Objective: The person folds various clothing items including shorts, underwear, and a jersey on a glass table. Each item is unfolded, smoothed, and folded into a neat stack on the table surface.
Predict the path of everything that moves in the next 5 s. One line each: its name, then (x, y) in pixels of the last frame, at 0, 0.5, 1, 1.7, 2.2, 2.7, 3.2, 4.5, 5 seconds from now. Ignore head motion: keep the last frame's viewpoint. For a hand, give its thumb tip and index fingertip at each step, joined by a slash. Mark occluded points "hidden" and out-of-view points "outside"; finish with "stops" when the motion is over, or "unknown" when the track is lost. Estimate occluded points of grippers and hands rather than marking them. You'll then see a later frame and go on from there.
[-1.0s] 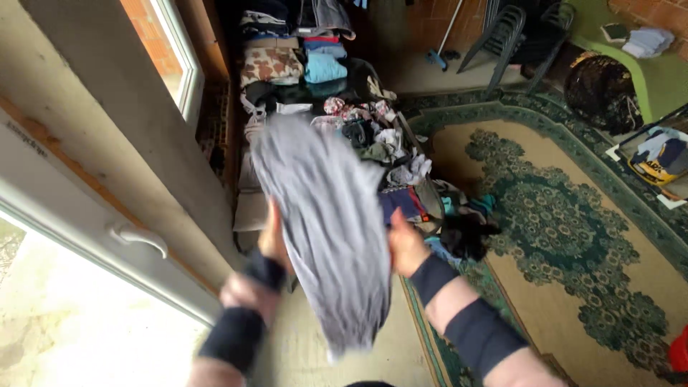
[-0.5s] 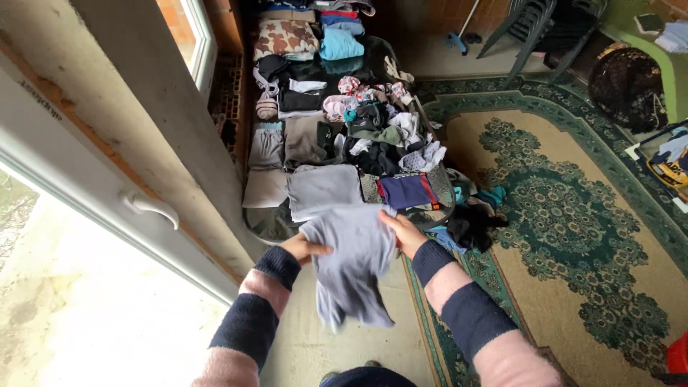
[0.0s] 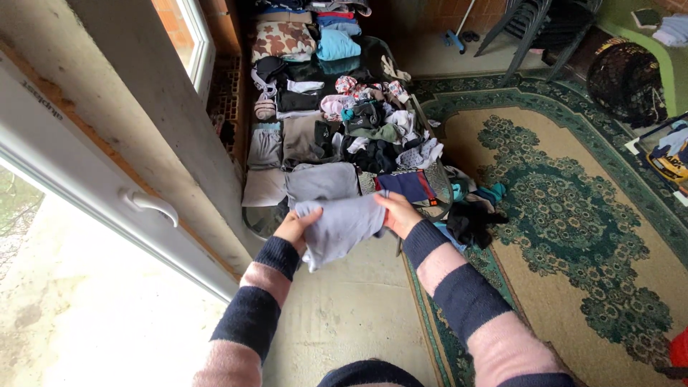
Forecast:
light gray garment: (340, 226) (345, 251) (343, 210) (362, 232) (364, 224) (330, 253) (316, 220) (326, 198) (326, 198)
left hand: (324, 210)/(322, 208) (326, 198)/(320, 201) (326, 196)/(320, 193) (340, 232)/(329, 225) (372, 227)/(360, 159) (343, 200)/(334, 198) (294, 225)/(294, 210) (327, 249)/(320, 239) (293, 195)/(296, 193)
right hand: (372, 194)/(373, 194) (376, 181)/(388, 174) (373, 201)/(365, 182) (390, 179)/(383, 173) (375, 195)/(364, 191) (362, 221)/(367, 213) (356, 202)/(347, 196) (366, 213)/(356, 210) (344, 170)/(340, 162)

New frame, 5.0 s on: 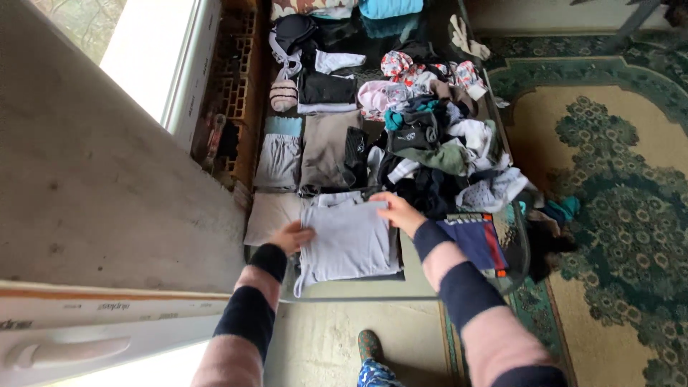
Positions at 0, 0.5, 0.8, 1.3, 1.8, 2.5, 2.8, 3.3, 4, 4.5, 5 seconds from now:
light gray garment: (346, 241) (337, 234) (333, 236) (338, 238) (335, 234) (336, 232) (336, 232) (336, 232) (336, 232) (336, 232) hidden
left hand: (305, 229)/(309, 221) (303, 258)/(297, 263) (289, 263)/(288, 265) (275, 263)/(271, 269) (306, 257)/(305, 273) (296, 253)/(283, 243) (347, 222)/(344, 200) (349, 225)/(330, 204) (354, 200)/(344, 182) (415, 137)/(411, 107) (411, 141)/(415, 126)
right hand: (374, 211)/(370, 196) (376, 245)/(379, 250) (374, 244)/(374, 251) (382, 244)/(386, 241) (344, 221)/(357, 220) (362, 217)/(364, 198) (345, 210)/(342, 194) (348, 209)/(359, 188) (386, 178)/(387, 170) (423, 80)/(421, 77) (389, 73)/(397, 54)

